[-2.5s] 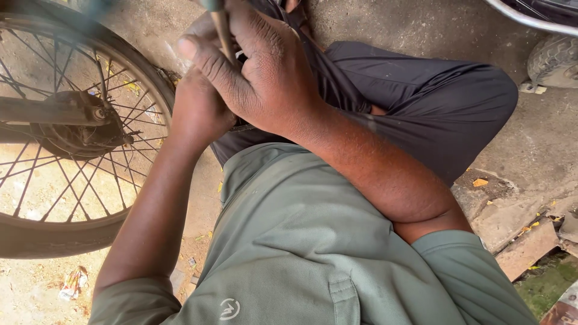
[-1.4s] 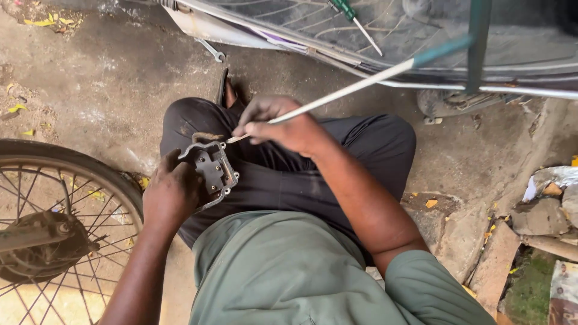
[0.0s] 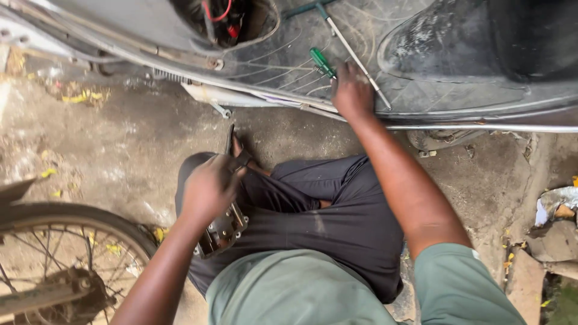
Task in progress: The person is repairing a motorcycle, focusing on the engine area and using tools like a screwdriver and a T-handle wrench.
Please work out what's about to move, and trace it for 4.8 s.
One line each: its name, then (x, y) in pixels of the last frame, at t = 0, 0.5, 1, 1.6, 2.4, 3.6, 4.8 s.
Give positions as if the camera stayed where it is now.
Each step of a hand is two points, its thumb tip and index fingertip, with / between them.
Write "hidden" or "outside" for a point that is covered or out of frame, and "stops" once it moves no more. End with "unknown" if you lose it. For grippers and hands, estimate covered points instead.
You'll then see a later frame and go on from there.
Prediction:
green-handled screwdriver: (327, 69) (327, 69) (310, 76) (200, 178) (197, 193) (198, 192) (197, 206)
metal engine valve cover: (219, 229) (219, 229) (219, 229) (196, 227) (212, 222) stops
left hand: (243, 170)/(233, 162) (300, 74)/(293, 69) (208, 155)/(201, 153) (190, 219)/(177, 213) (224, 229)/(221, 216) (222, 231)/(221, 214) (219, 232)/(220, 214)
right hand: (333, 81)/(337, 58) (339, 83)/(344, 62) (324, 92)/(336, 77) (234, 178)/(230, 169) (226, 200)/(236, 162) (212, 200)/(201, 179) (223, 199)/(194, 192)

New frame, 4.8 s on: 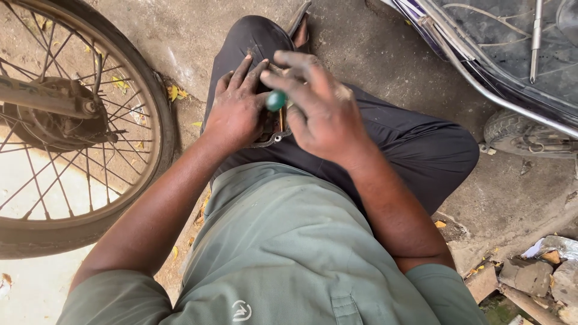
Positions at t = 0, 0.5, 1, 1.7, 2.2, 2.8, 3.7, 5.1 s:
green-handled screwdriver: (275, 101) (287, 82) (289, 91) (293, 87) (302, 95) (296, 107) (286, 107) (280, 108)
metal engine valve cover: (269, 116) (269, 114) (271, 114) (269, 111) (267, 110) (263, 102) (263, 102) (253, 104)
left hand: (263, 115)/(273, 96) (266, 113)/(274, 92) (267, 117)/(278, 99) (266, 117)/(275, 103) (267, 115)/(270, 103) (226, 66)/(227, 65) (271, 119)/(278, 101) (235, 80)/(224, 73)
right hand: (298, 95)/(271, 68) (279, 95)/(292, 60) (285, 94)/(284, 63) (286, 90)/(286, 50) (303, 84)/(303, 60) (289, 102)/(298, 89) (272, 106)/(285, 86) (275, 106)/(282, 81)

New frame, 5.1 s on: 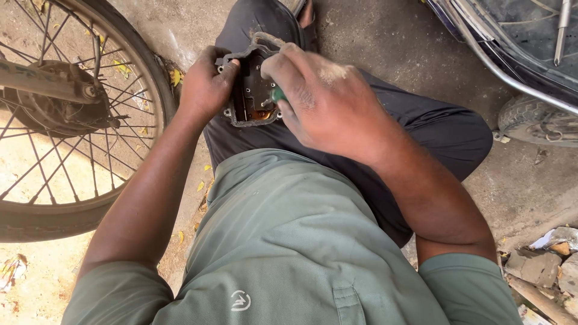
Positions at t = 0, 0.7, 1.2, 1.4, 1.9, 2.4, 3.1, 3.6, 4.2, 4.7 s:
green-handled screwdriver: (277, 95) (292, 87) (305, 90) (327, 76) (283, 54) (261, 50) hidden hidden hidden hidden
metal engine valve cover: (253, 88) (261, 79) (261, 80) (264, 84) (258, 91) (252, 93) (254, 95) (254, 96) (256, 92) (255, 90)
left hand: (233, 60)/(222, 53) (273, 107)/(262, 94) (271, 105)/(266, 95) (261, 90)/(258, 79) (254, 65)/(253, 52) (259, 65)/(254, 56) (254, 61)/(253, 53) (257, 65)/(250, 56) (243, 72)/(246, 67) (242, 68)/(239, 67)
right hand: (272, 93)/(279, 65) (288, 101)/(296, 49) (284, 96)/(298, 59) (320, 70)/(339, 53) (271, 60)/(282, 43) (249, 53)/(256, 40) (252, 39)/(264, 5) (245, 54)/outside (253, 52)/outside (255, 48)/outside

